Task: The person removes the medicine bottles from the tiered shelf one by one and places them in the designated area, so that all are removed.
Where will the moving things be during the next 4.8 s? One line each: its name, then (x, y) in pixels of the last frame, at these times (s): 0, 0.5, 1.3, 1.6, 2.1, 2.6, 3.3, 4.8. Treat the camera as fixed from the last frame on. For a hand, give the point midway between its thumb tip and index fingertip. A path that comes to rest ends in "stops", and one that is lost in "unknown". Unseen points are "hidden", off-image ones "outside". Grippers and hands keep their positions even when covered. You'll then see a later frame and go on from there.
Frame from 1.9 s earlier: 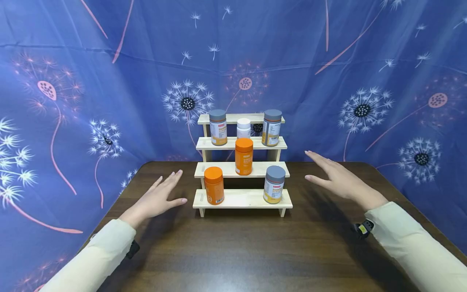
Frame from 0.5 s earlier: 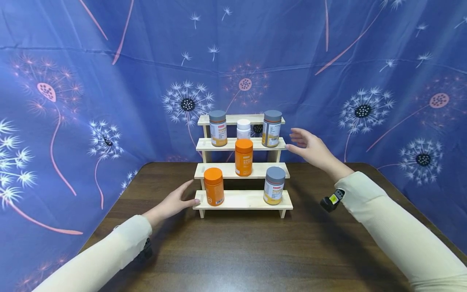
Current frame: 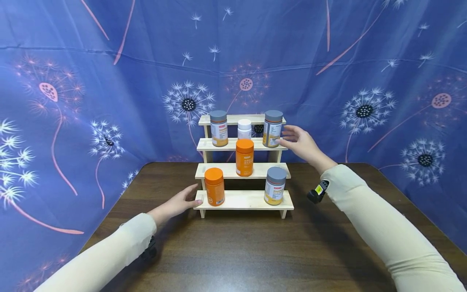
gray-capped medicine bottle: (272, 129) (272, 129) (272, 130) (273, 130) (274, 131) (279, 131) (292, 130) (318, 143)

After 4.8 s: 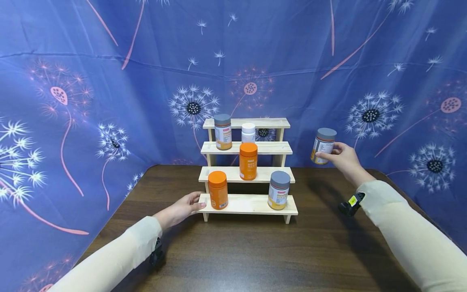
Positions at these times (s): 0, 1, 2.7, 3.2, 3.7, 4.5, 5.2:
gray-capped medicine bottle: (323, 147) (339, 159) (349, 176) stops
right hand: (329, 147) (346, 161) (357, 177) (357, 181) unknown

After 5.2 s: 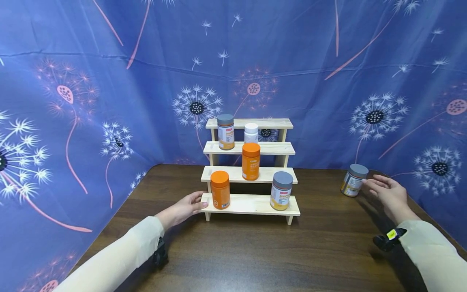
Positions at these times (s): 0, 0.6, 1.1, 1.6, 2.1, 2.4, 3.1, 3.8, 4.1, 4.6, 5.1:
right hand: (375, 178) (378, 170) (371, 167) (360, 157) (352, 150) (346, 144) (335, 137) (321, 133) (312, 133) (296, 130) (282, 125)

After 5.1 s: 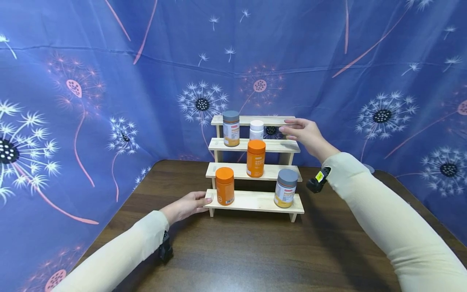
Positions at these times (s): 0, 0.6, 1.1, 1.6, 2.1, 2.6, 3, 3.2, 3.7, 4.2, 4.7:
small white medicine bottle: (256, 131) (256, 131) (257, 132) (257, 132) (258, 132) (260, 132) (265, 130) (267, 129) (271, 131) (279, 131) (286, 133)
right hand: (287, 123) (272, 124) (263, 128) stops

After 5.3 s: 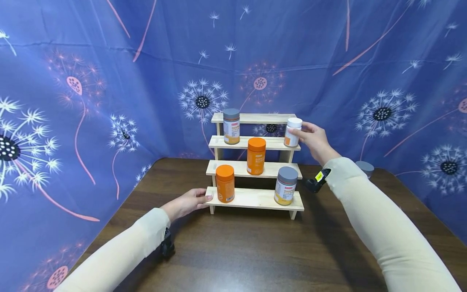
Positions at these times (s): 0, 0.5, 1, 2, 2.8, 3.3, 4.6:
small white medicine bottle: (293, 132) (304, 134) (310, 136) (320, 152) (327, 160) (329, 167) (338, 178)
right hand: (300, 124) (311, 126) (317, 129) (328, 144) (335, 152) (339, 160) (348, 174)

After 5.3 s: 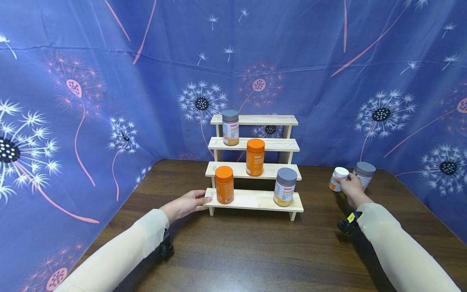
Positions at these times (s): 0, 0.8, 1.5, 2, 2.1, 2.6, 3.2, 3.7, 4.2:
right hand: (348, 177) (351, 170) (353, 156) (350, 147) (348, 145) (336, 137) (320, 125) (306, 119) (286, 117)

